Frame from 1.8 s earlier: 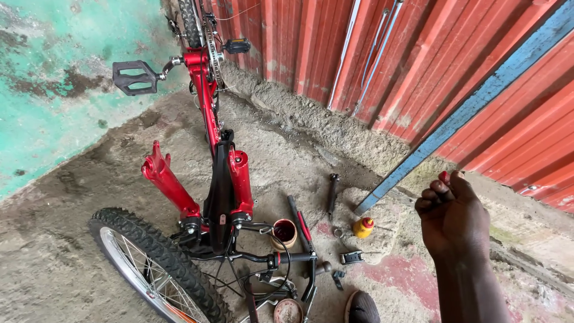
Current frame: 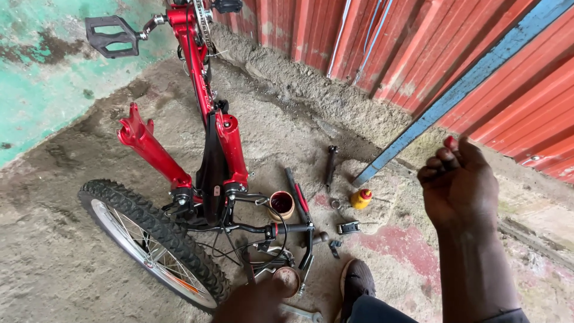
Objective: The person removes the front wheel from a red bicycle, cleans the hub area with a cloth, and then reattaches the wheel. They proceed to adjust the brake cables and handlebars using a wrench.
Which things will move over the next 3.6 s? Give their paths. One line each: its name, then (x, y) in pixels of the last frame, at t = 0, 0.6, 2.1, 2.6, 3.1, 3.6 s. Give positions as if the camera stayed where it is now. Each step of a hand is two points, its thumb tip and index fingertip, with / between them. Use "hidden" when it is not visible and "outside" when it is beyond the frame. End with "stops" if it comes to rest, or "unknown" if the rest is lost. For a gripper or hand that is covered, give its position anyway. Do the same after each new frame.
bicycle wheel with knobby tire and orange reflector: (154, 247) (154, 247) (154, 247) (161, 282) (171, 300) (136, 278)
right hand: (467, 141)/(452, 142) (309, 195)/(318, 167) (161, 318)/(162, 242) (177, 318)/(166, 250) (270, 253)/(274, 198) (288, 219)/(300, 177)

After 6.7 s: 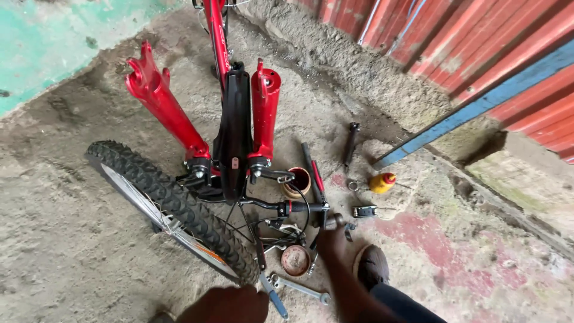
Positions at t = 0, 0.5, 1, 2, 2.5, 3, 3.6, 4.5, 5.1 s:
open jar of red grease: (297, 182) (297, 182) (297, 182) (297, 182) (292, 178) (348, 168) (336, 179) stops
right hand: (325, 223)/(334, 223) (309, 256)/(319, 236) (310, 259)/(329, 251) (325, 205)/(341, 198) (280, 196)/(308, 165) (336, 176)/(365, 161) (332, 198)/(343, 199) (315, 207)/(335, 201) (340, 207)/(354, 193)

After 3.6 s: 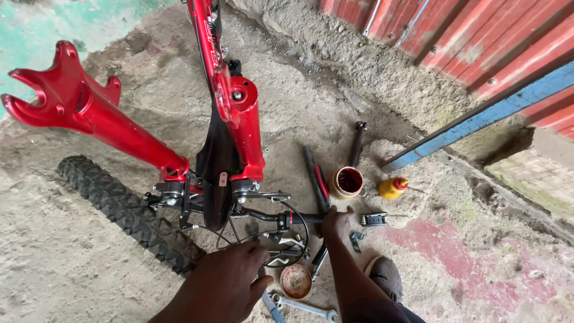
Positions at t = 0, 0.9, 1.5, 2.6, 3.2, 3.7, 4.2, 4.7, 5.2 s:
dark cloth rag: hidden (187, 199) (187, 199) (174, 210) (128, 166) (86, 315) (158, 270) (164, 297) (172, 301)
left hand: (267, 282)/(261, 264) (227, 311)/(228, 296) (7, 246)/outside (172, 227)/(172, 220) (112, 164)/(106, 169) (99, 267)/(105, 256) (170, 265)/(171, 236) (162, 246)/(175, 237) (148, 248)/(177, 241)
right hand: (336, 208)/(348, 209) (315, 224)/(337, 217) (335, 247)/(352, 228) unknown

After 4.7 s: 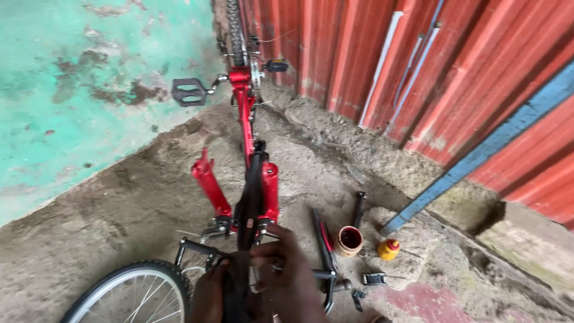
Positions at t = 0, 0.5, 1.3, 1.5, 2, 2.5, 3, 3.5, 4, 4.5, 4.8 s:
dark cloth rag: (238, 287) (246, 287) (285, 285) (292, 285) (264, 278) (257, 294) (237, 308) outside stops
left hand: (222, 269)/(229, 266) (227, 257)/(242, 256) unknown
right hand: (258, 266)/(266, 231) (324, 213)/(310, 202) (354, 246)/(354, 242) (354, 249)/(354, 245) (361, 255)/(360, 263) (262, 304)/(263, 290) outside/(235, 319) outside outside outside outside

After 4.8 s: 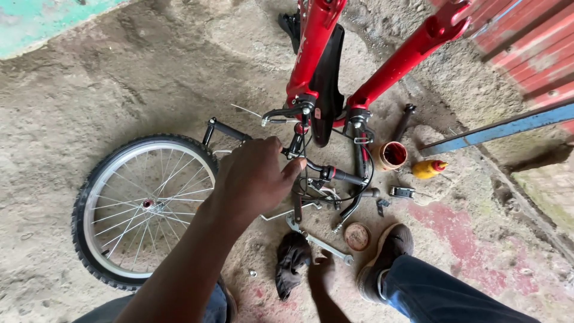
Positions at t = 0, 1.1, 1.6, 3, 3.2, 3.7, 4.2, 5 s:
bicycle wheel with knobby tire and orange reflector: (148, 208) (148, 208) (148, 208) (334, 222) (483, 255) (573, 141) (503, 69) (469, 86)
left hand: (300, 162)/(275, 155) (256, 141)/(235, 139) (229, 210)/(210, 193) (254, 196)/(268, 194) (406, 237)/(413, 208) outside (551, 58)/(514, 74) (519, 92)/(490, 97)
right hand: (311, 260)/(321, 251) (335, 158)/(336, 149) (264, 166)/(267, 159) (454, 261)/(444, 203) outside outside (503, 95)/(528, 102) (482, 118)/(490, 127)

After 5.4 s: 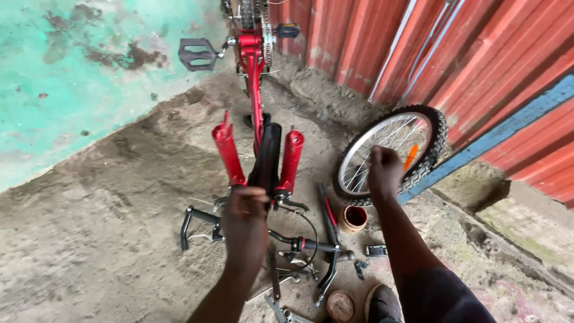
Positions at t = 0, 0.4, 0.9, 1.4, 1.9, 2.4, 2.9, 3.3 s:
black brake cable with metal guide: (314, 231) (314, 231) (308, 220) (313, 215) (312, 209) (312, 216) (310, 217) (303, 218)
left hand: (262, 190)/(265, 189) (217, 205)/(224, 199) (226, 220)/(217, 200) (281, 230)/(285, 227) (303, 210)/(304, 210) (300, 211)/(300, 211) (295, 212)/(296, 213) (305, 219)/(308, 218)
right hand: (378, 148)/(376, 153) (289, 209)/(291, 205) (301, 229)/(311, 216) (322, 217)/(310, 225) (324, 208)/(320, 223) (326, 212)/(319, 224) (323, 214)/(318, 223) (307, 215)/(305, 217)

